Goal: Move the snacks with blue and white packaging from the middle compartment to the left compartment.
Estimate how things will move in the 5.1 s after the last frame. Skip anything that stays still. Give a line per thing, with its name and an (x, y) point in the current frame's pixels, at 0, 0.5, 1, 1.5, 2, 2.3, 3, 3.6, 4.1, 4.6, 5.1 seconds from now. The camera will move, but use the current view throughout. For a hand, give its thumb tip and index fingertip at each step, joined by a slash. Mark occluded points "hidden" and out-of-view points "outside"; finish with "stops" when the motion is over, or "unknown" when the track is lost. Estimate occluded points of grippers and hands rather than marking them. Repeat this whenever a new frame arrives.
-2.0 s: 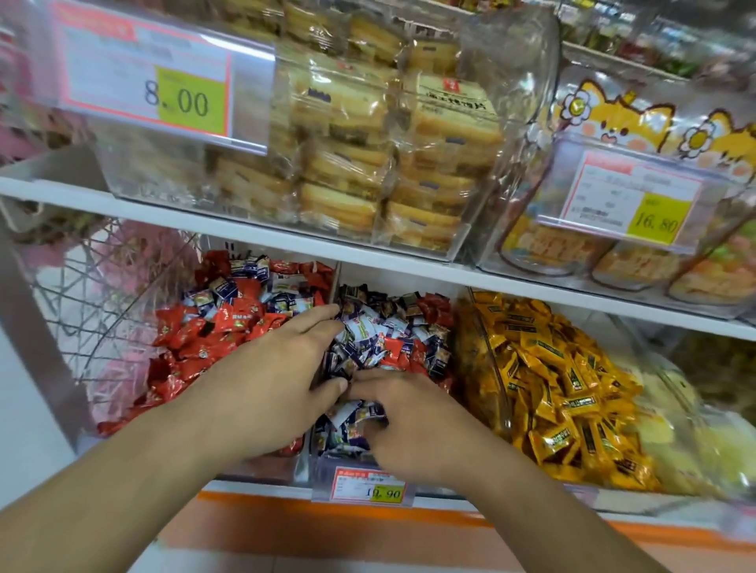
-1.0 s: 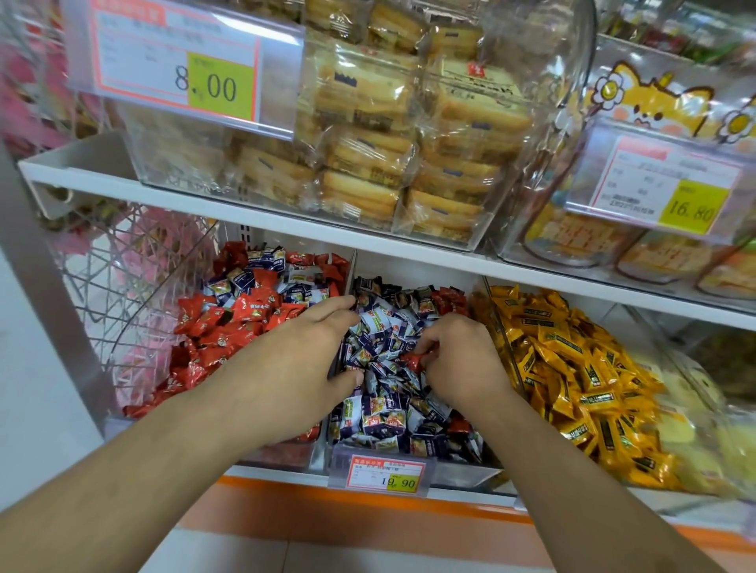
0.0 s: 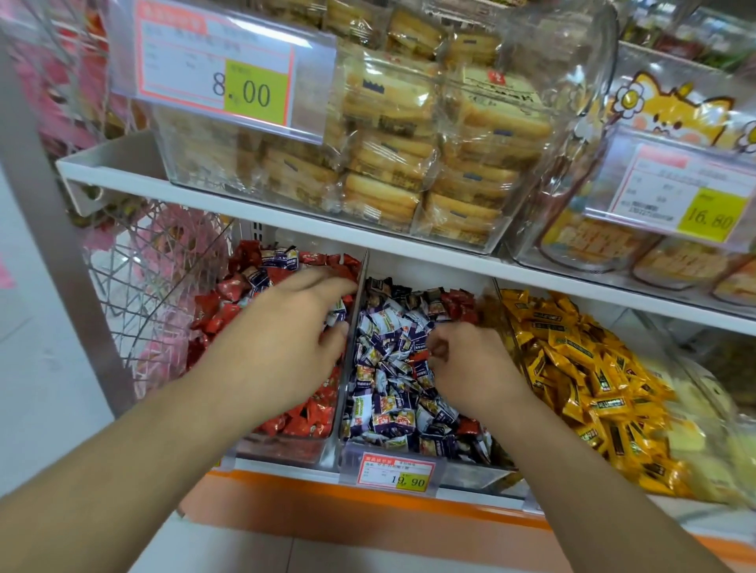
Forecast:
red wrapped candy: (421, 356) (420, 355) (418, 364) (413, 357) (407, 347) (324, 300) hidden hidden hidden hidden hidden
red wrapped candy: hidden hidden hidden hidden hidden hidden hidden (416, 336) (292, 277) hidden hidden
red wrapped candy: hidden hidden hidden hidden hidden hidden hidden hidden hidden (423, 374) (396, 326)
left hand: (349, 319)/(358, 271) (371, 345)/(379, 293) (371, 347)/(378, 297) (370, 346)/(379, 298) (414, 360)/(414, 306) (341, 310)/(342, 271) (375, 349)/(381, 305) (383, 347)/(398, 300) (311, 282)/(293, 265) (377, 349)/(380, 296) (409, 340)/(412, 312)
right hand: (432, 355)/(424, 347) (435, 359)/(426, 344) (421, 364)/(417, 355) (439, 364)/(424, 366) (420, 333)/(423, 331) (441, 333)/(432, 331) (428, 365)/(417, 375) (436, 343)/(432, 344) (430, 341)/(427, 335) (429, 379)/(418, 360) (408, 350)/(410, 329)

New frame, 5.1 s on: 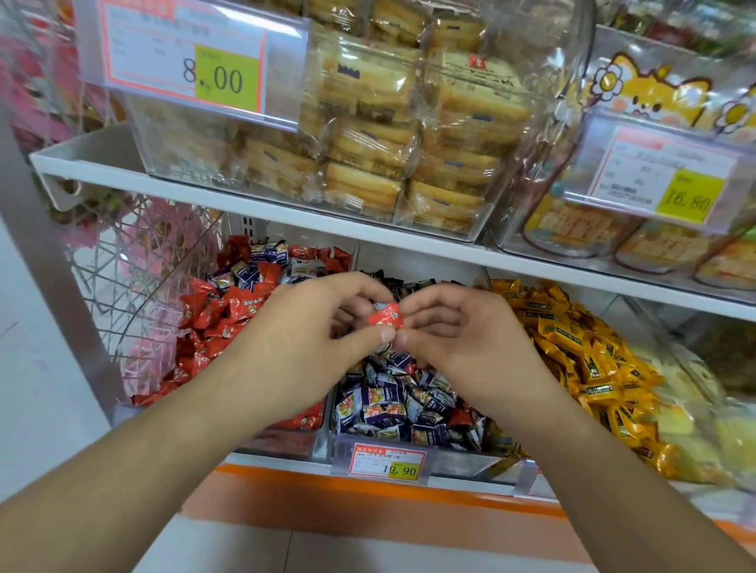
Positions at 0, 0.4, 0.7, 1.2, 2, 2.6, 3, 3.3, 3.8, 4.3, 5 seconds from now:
red wrapped candy: hidden (432, 347) (432, 347) (447, 358) (450, 334) hidden hidden hidden hidden hidden hidden
red wrapped candy: hidden (452, 295) (452, 295) (452, 295) (452, 295) (452, 295) (452, 295) (459, 295) (447, 293) (456, 315) (450, 334)
left hand: (396, 330)/(399, 302) (344, 310)/(347, 269) (439, 355)/(449, 324) (446, 371)/(447, 345) (447, 346)/(449, 327) (368, 318)/(370, 275) (468, 307)/(466, 274) (465, 311)/(465, 298) (450, 294)/(455, 290) (457, 326)/(469, 307) (458, 358)/(467, 326)
right hand: (396, 340)/(398, 319) (500, 332)/(485, 316) (507, 357)/(499, 341) (506, 356)/(497, 342) (504, 351)/(492, 334) (501, 358)/(490, 336) (501, 358)/(503, 328) (508, 359)/(506, 325) (506, 359)/(503, 326) (505, 358)/(503, 328) (453, 339)/(453, 314)

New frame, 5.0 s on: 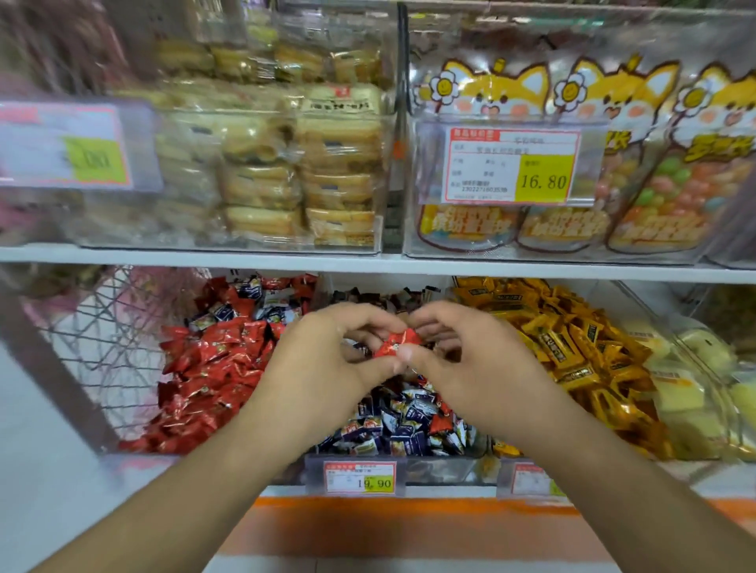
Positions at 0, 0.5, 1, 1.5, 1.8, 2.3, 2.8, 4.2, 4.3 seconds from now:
red wrapped candy: (398, 343) (312, 344) hidden hidden hidden hidden hidden hidden hidden
red wrapped candy: hidden hidden hidden hidden hidden (439, 390) (442, 396) (304, 333) (259, 305)
left hand: (405, 366)/(405, 333) (314, 362)/(318, 329) (280, 333)/(284, 292) (426, 386)/(433, 353) (432, 410)/(446, 384) (386, 388)/(385, 385) (447, 425)/(451, 385) (323, 347)/(325, 327) (281, 319)/(276, 308)
right hand: (397, 347)/(399, 322) (332, 349)/(331, 336) (419, 331)/(398, 324) (467, 362)/(464, 351) (470, 357)/(464, 348) (471, 357)/(465, 347) (469, 350)/(464, 347) (364, 355)/(359, 346) (364, 349)/(360, 346)

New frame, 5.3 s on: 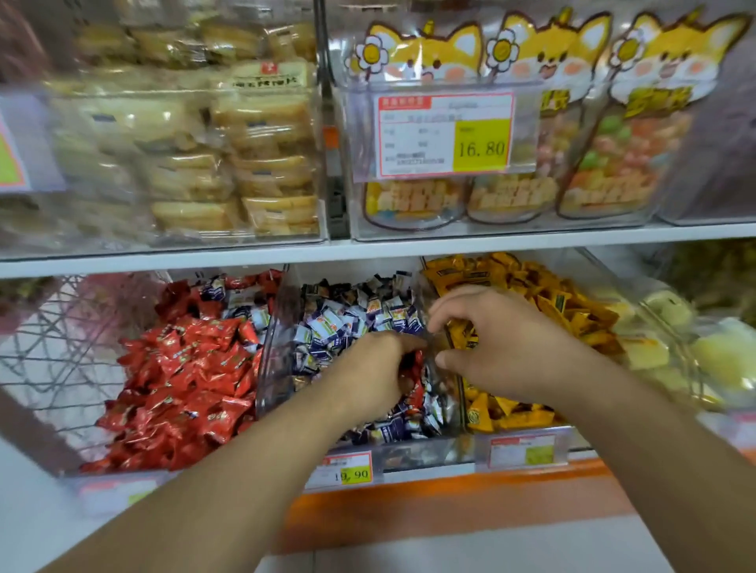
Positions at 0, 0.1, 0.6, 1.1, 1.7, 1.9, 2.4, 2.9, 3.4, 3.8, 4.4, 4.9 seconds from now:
red wrapped candy: (412, 369) (416, 366) (403, 353) (387, 337) (332, 335) (313, 328) (184, 311) hidden hidden hidden hidden hidden
red wrapped candy: hidden hidden hidden hidden (367, 321) (369, 326) (286, 319) hidden hidden hidden hidden hidden
left hand: (409, 375)/(434, 347) (410, 377)/(434, 359) (408, 368)/(419, 375) (381, 347)/(383, 344) (330, 332)/(330, 330) (311, 322)/(313, 319) (181, 317)/(206, 290) (280, 345)/(300, 316) (417, 397)/(403, 376) (416, 403)/(411, 393) (402, 375)/(403, 366) (413, 398)/(414, 364)
right hand: (434, 352)/(427, 332) (434, 354)/(429, 331) (435, 354)/(429, 331) (411, 348)/(380, 294) (364, 331)/(365, 339) (365, 335)/(367, 345) (286, 329)/(302, 344) (407, 323)/(379, 310) (429, 330)/(409, 320) (435, 324)/(414, 326) stops

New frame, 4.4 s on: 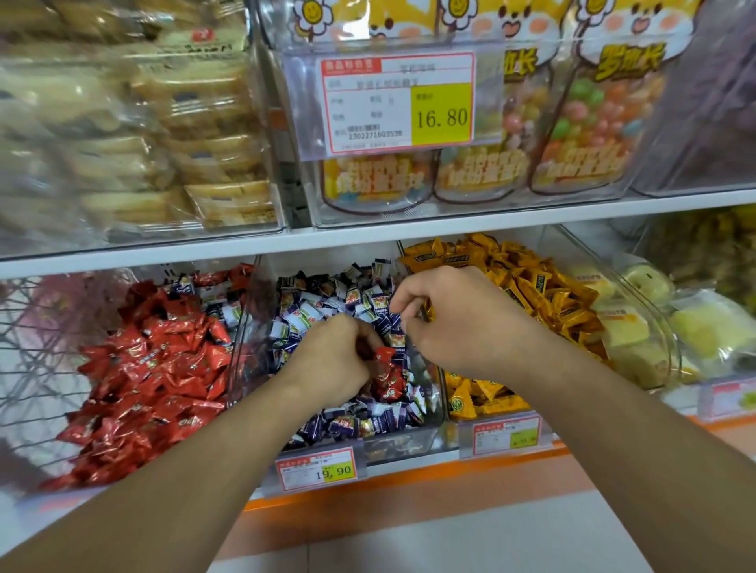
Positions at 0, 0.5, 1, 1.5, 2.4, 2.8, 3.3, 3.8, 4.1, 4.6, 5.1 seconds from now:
red wrapped candy: (384, 359) (387, 373) (390, 373) (354, 333) (295, 325) hidden hidden hidden hidden hidden hidden
red wrapped candy: hidden hidden hidden hidden hidden (335, 372) (359, 373) (380, 374) (391, 374) (331, 335) hidden
left hand: (384, 365)/(385, 356) (396, 388)/(396, 353) (395, 384)/(387, 366) (372, 352)/(362, 341) (274, 334)/(269, 324) (239, 329)/(243, 292) (384, 379)/(391, 362) (397, 388)/(397, 365) (381, 375)/(384, 365) (328, 350)/(321, 338) (269, 358)/(287, 329)
right hand: (413, 311)/(394, 316) (414, 311)/(392, 315) (413, 313)/(392, 317) (362, 325)/(357, 319) (307, 326)/(297, 337) (381, 299)/(366, 302) (415, 321)/(398, 316) (418, 323)/(401, 318) (421, 326)/(400, 319) (352, 336)/(347, 329) (388, 337)/(364, 324)

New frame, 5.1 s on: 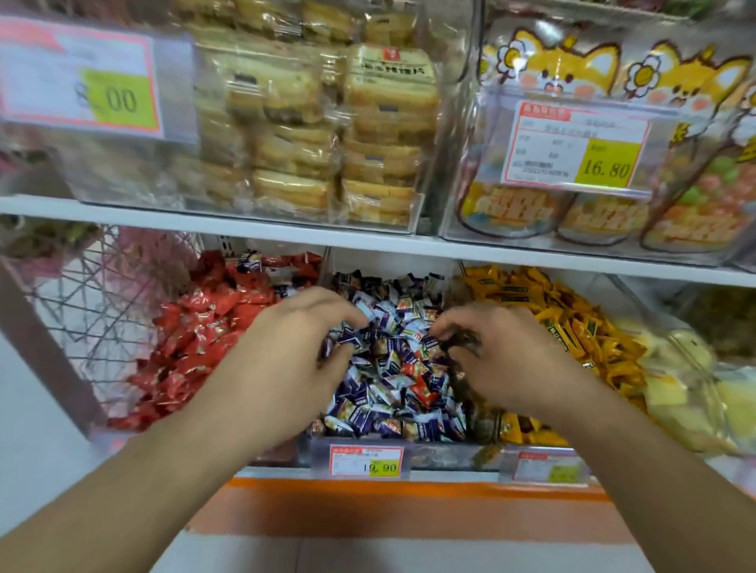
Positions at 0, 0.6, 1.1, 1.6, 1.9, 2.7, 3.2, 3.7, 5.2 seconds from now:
red wrapped candy: (421, 390) (430, 397) (371, 315) hidden hidden hidden hidden hidden hidden
red wrapped candy: hidden hidden hidden hidden (384, 368) (386, 369) (363, 333) hidden hidden
red wrapped candy: hidden hidden hidden hidden hidden hidden (375, 365) (375, 365) (263, 315)
left hand: (349, 347)/(370, 323) (412, 388)/(424, 383) (364, 329)/(364, 320) (340, 364)/(352, 307) (335, 365)/(347, 310) (333, 366)/(348, 322) (343, 340)/(346, 301) (293, 325)/(304, 291) (279, 322)/(283, 281)
right hand: (450, 350)/(429, 333) (469, 349)/(456, 340) (464, 352)/(448, 340) (408, 365)/(376, 331) (441, 379)/(399, 379) (406, 376)/(391, 376) (369, 325)/(367, 322) (394, 352)/(369, 356) (391, 338)/(377, 334)

